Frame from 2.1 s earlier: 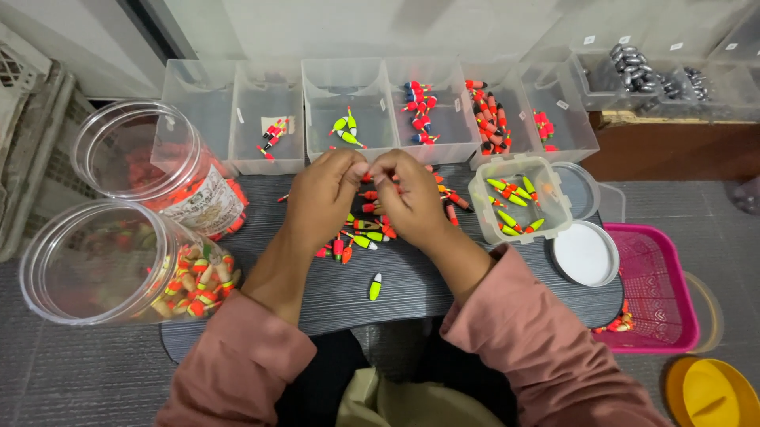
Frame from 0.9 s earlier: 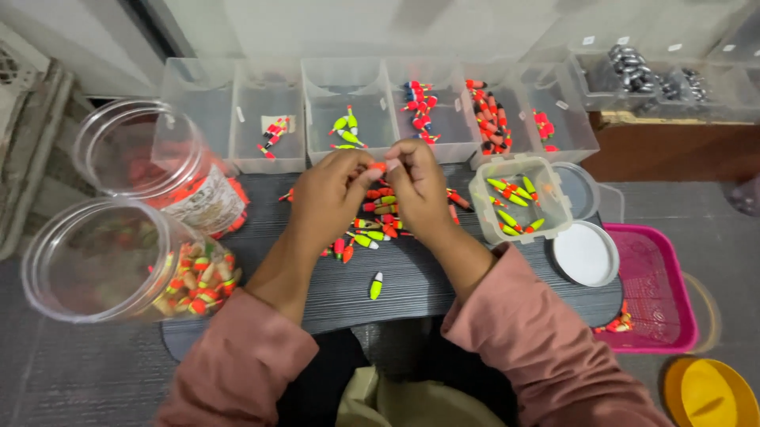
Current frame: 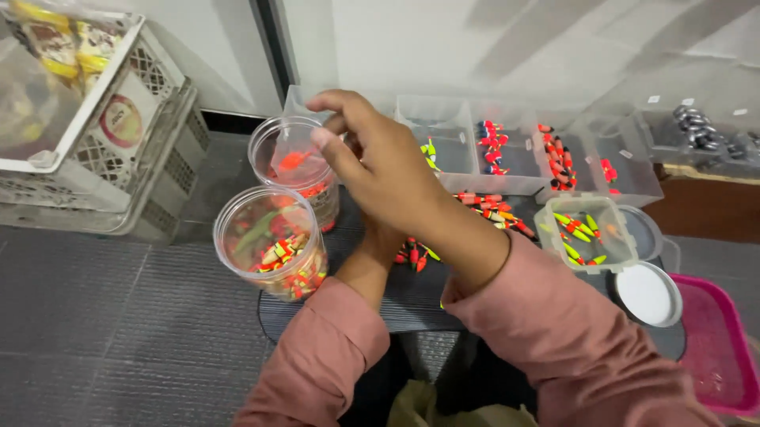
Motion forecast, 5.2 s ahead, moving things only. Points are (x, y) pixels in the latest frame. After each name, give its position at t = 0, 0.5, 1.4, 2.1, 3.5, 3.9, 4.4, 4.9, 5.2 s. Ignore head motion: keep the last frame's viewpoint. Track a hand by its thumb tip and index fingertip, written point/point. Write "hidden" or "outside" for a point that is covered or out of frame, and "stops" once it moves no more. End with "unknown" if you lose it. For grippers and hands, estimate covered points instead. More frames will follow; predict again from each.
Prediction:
neon yellow float with white tip: (432, 253) (432, 253) (432, 253) (432, 253) (432, 253) (435, 254) (461, 193) stops
left hand: (421, 169)/(413, 164) (413, 155)/(412, 149) (458, 184)/(457, 193) (450, 179)/(446, 197) (434, 174)/(427, 189) (445, 172)/(446, 174) (453, 188)/(451, 189) (457, 186)/(458, 189) (455, 188)/(456, 194)
right hand: (329, 132)/(321, 106) (439, 227)/(438, 221) (465, 189)/(463, 181) (467, 189)/(469, 176) (390, 201)/(408, 136) (437, 262)/(436, 246) (464, 197)/(467, 181) (471, 197)/(477, 177) (474, 194)/(470, 191)

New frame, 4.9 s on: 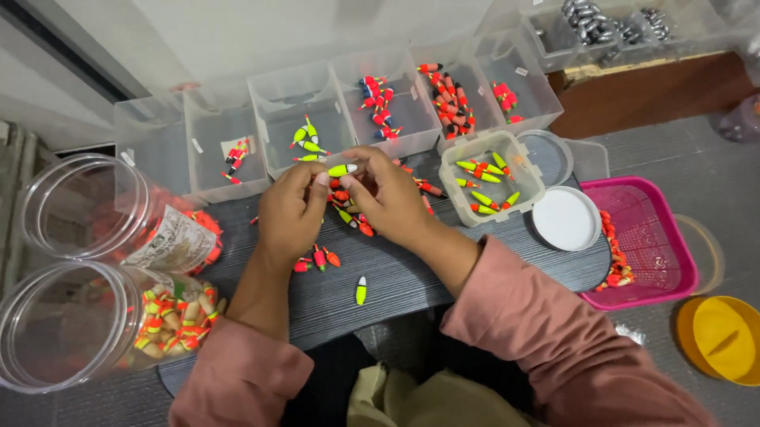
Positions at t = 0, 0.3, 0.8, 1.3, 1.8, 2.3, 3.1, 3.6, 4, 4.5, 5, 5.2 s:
neon yellow float with white tip: (341, 171) (339, 174) (337, 177) (274, 141) (286, 138) (286, 138) (286, 138) (286, 138) (286, 138) (286, 138) hidden hidden
neon yellow float with white tip: (347, 217) (347, 217) (347, 217) (347, 217) (345, 215) (337, 175) (341, 180) (341, 181) (337, 183) (306, 143) hidden hidden
neon yellow float with white tip: hidden hidden hidden hidden hidden hidden hidden hidden hidden (340, 203) (332, 183) (343, 183)
left hand: (321, 174)/(327, 175) (320, 176)/(328, 181) (322, 176)/(324, 183) (262, 152)/(262, 157) (303, 168)/(306, 157) (315, 178)/(322, 174) (325, 184)/(333, 192) (328, 187)/(333, 195) (326, 185)/(330, 191) (293, 164)/(293, 151) (322, 178)/(330, 183) (335, 185)/(338, 182)
right hand: (344, 181)/(343, 156) (347, 175)/(344, 172) (344, 176)/(343, 178) (334, 191)/(333, 186) (339, 228)/(350, 212) (340, 180)/(339, 167) (345, 177)/(344, 176) (344, 178)/(346, 175) (346, 177)/(348, 183) (342, 213)/(343, 197) (341, 187)/(329, 174) (360, 178)/(336, 168)

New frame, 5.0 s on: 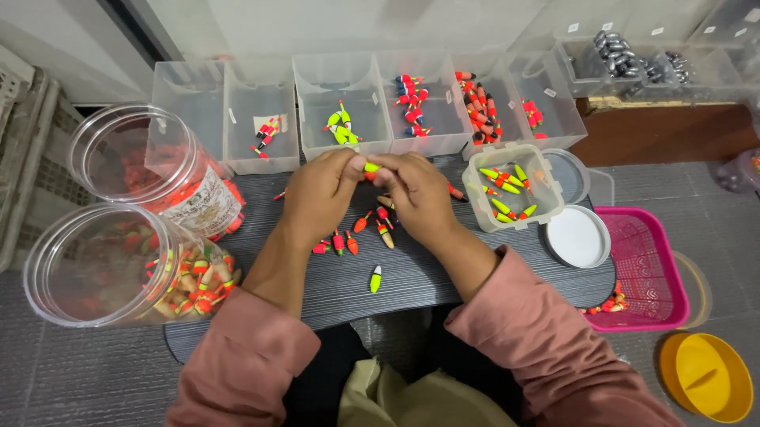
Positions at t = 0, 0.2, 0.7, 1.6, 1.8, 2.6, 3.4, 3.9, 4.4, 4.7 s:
neon yellow float with white tip: (370, 167) (382, 169) (385, 169) (386, 167) (374, 154) hidden hidden hidden hidden hidden
orange fishing float: hidden hidden hidden hidden hidden (366, 184) (368, 168) (374, 163) stops
left hand: (362, 161)/(366, 167) (375, 169)/(375, 167) (377, 172)/(377, 172) (380, 173)/(379, 166) (368, 164)/(361, 150) (355, 155)/(364, 144) (372, 167)/(375, 168) (378, 164)/(381, 155) (375, 164)/(379, 159) (373, 159)/(373, 157)
right hand: (380, 172)/(370, 158) (399, 165)/(378, 152) (405, 159)/(383, 148) (404, 160)/(383, 145) (398, 156)/(388, 140) (375, 193)/(380, 184) (381, 166)/(381, 168) (387, 162)/(385, 167) (388, 164)/(386, 168) (382, 166)/(383, 167)

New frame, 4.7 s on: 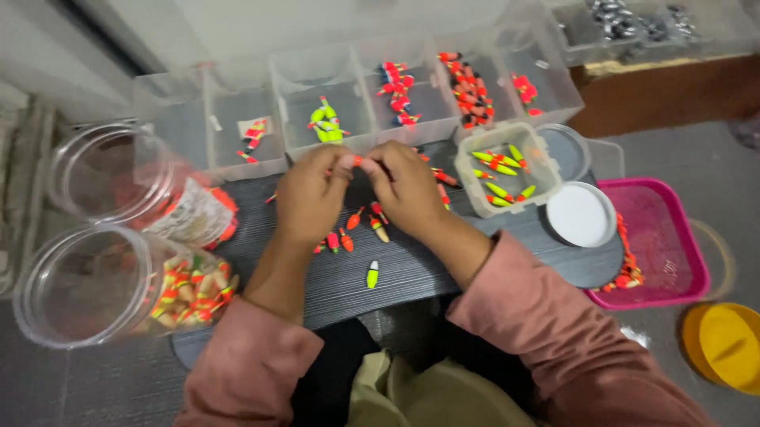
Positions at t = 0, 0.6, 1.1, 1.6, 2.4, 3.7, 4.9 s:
orange fishing float: (356, 160) (129, 151) hidden hidden hidden hidden hidden
orange fishing float: hidden hidden hidden hidden (419, 245) (419, 245) (428, 222)
left hand: (353, 157)/(355, 155) (149, 168)/(123, 160) (323, 156)/(320, 137) (333, 171)/(335, 165) (345, 163)/(350, 176) (324, 154)/(320, 156) (415, 220)/(419, 225)
right hand: (364, 163)/(366, 164) (351, 188)/(348, 177) (349, 196)/(354, 185) (348, 183)/(343, 167) (356, 165)/(357, 161) (161, 156)/(147, 107) (438, 220)/(427, 202)

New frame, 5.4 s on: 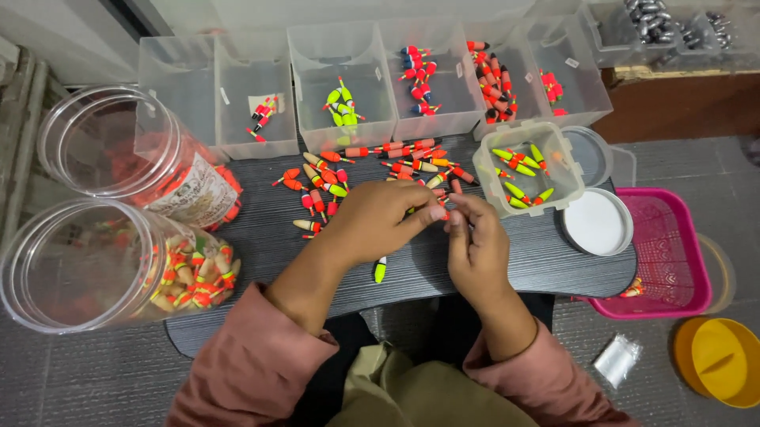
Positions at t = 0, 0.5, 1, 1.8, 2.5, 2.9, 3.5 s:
left hand: (438, 217)/(435, 215) (439, 220)/(439, 216) (398, 226)/(405, 219) (378, 170)/(364, 151) (391, 171)/(391, 162) (395, 171)/(396, 157) (389, 169)/(391, 162)
right hand: (457, 214)/(450, 194) (463, 208)/(460, 190) (448, 185)/(435, 160) (417, 189)/(413, 172) (403, 162)/(394, 148) (408, 155)/(401, 144) (406, 157)/(403, 144)

